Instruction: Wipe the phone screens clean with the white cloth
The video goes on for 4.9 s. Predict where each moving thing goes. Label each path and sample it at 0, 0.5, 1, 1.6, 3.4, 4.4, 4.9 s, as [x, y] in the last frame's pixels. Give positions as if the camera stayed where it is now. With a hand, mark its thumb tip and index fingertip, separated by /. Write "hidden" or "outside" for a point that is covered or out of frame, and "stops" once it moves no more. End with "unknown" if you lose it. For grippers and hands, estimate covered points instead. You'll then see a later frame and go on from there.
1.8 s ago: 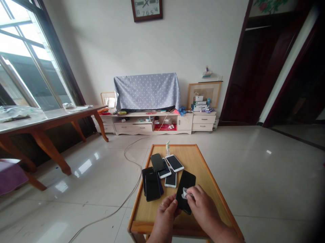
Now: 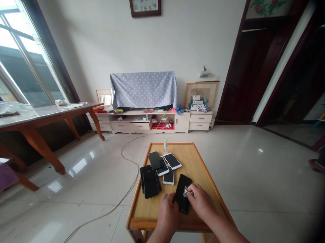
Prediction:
small white cloth: [186, 192] [183, 195] [180, 201] [180, 195] hidden [176, 198] [177, 191]
left hand: [175, 204]/[177, 196] [183, 206]/[178, 197] [180, 208]/[171, 189] [183, 210]/[173, 193] [177, 208]/[170, 201] [181, 211]/[173, 202] [180, 211]/[173, 202]
right hand: [189, 192]/[189, 194] [187, 195]/[185, 198] [183, 206]/[178, 197] [184, 201]/[178, 192] unknown

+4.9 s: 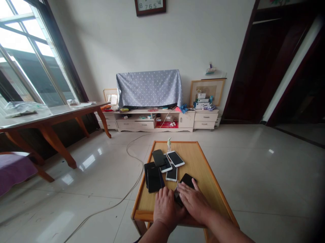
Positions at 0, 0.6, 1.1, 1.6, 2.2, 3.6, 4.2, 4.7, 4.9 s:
small white cloth: [179, 188] [185, 177] [184, 186] [186, 195] [186, 187] [188, 183] [177, 194] [178, 184] [189, 181]
right hand: [182, 194]/[176, 188] [185, 183]/[184, 176] [185, 196]/[182, 185] [189, 204]/[184, 192] [188, 194]/[184, 188] [187, 194]/[185, 186] [181, 201]/[176, 194] [182, 189]/[178, 183] [190, 187]/[189, 180]

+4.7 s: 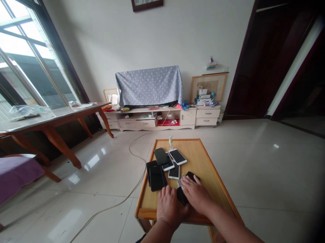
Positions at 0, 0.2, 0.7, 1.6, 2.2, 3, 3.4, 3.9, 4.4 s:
small white cloth: [180, 182] [192, 179] [189, 195] [188, 186] [183, 192] [190, 184] [186, 189] [187, 190] [193, 184]
right hand: [184, 188]/[181, 181] [192, 186]/[192, 179] [191, 199]/[187, 193] [189, 192]/[186, 185] [190, 197]/[183, 190] [198, 183]/[194, 180] [193, 193]/[188, 187] [192, 187]/[191, 192] [199, 184]/[197, 187]

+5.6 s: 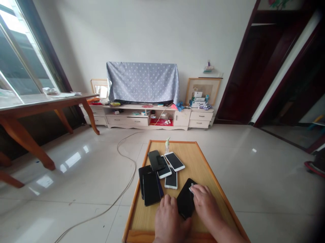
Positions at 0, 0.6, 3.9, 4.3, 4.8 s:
black smartphone: [187, 198] [189, 195] [194, 154] stops
white smartphone: [175, 161] [175, 161] [173, 161] [182, 167] [186, 193]
small white cloth: [192, 188] [197, 202] [203, 206] stops
left hand: [186, 220]/[178, 206] [183, 207]/[179, 200] [183, 197]/[181, 191] [184, 195]/[175, 184] [192, 216]/[178, 193]
right hand: [198, 195]/[189, 189] [200, 207]/[197, 204] [178, 164]/[181, 164] [187, 170]/[188, 172] [192, 210]/[193, 214]

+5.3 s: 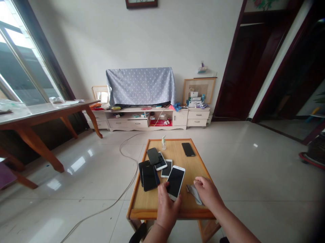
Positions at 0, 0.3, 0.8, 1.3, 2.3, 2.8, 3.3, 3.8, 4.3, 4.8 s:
white smartphone: [175, 182] [177, 183] [183, 187] [183, 187] [181, 186] stops
small white cloth: [194, 194] [193, 189] [198, 192] [190, 186] [177, 195] [183, 184] [184, 178] [174, 191] [175, 179] [183, 173]
left hand: [177, 195]/[169, 184] [178, 196]/[173, 186] [183, 203]/[178, 188] [184, 206]/[174, 182] [181, 201]/[173, 191] [180, 202]/[172, 189] [180, 202]/[171, 188] [176, 200]/[170, 186] [179, 201]/[170, 187] [180, 202]/[171, 187]
right hand: [194, 182]/[194, 181] [195, 190]/[195, 192] [200, 186]/[201, 186] [195, 184]/[193, 183] [184, 205]/[177, 196] [186, 193]/[182, 185] [185, 187]/[181, 182] [178, 195]/[171, 189] [179, 184]/[174, 180] [183, 182]/[180, 175]

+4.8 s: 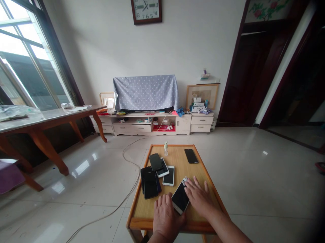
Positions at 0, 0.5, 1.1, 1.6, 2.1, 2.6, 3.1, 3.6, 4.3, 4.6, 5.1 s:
small white cloth: [185, 181] [188, 189] [183, 200] [189, 186] [182, 190] [177, 198] [185, 200] [190, 185] [174, 190] [186, 189] [193, 190]
left hand: [182, 213]/[172, 196] [182, 213]/[173, 197] [182, 212]/[173, 198] [182, 214]/[174, 198] [182, 213]/[174, 199] [180, 211]/[174, 200] [182, 212]/[174, 200] [182, 213]/[174, 200] [182, 212]/[174, 200] [182, 211]/[174, 199] [182, 214]/[175, 202]
right hand: [185, 191]/[182, 184] [188, 200]/[184, 192] [188, 207]/[182, 201] [190, 195]/[186, 189] [183, 196]/[178, 191] [180, 204]/[173, 197] [189, 207]/[183, 201] [191, 195]/[187, 189] [178, 193]/[173, 189] [188, 199]/[185, 191] [196, 189]/[195, 188]

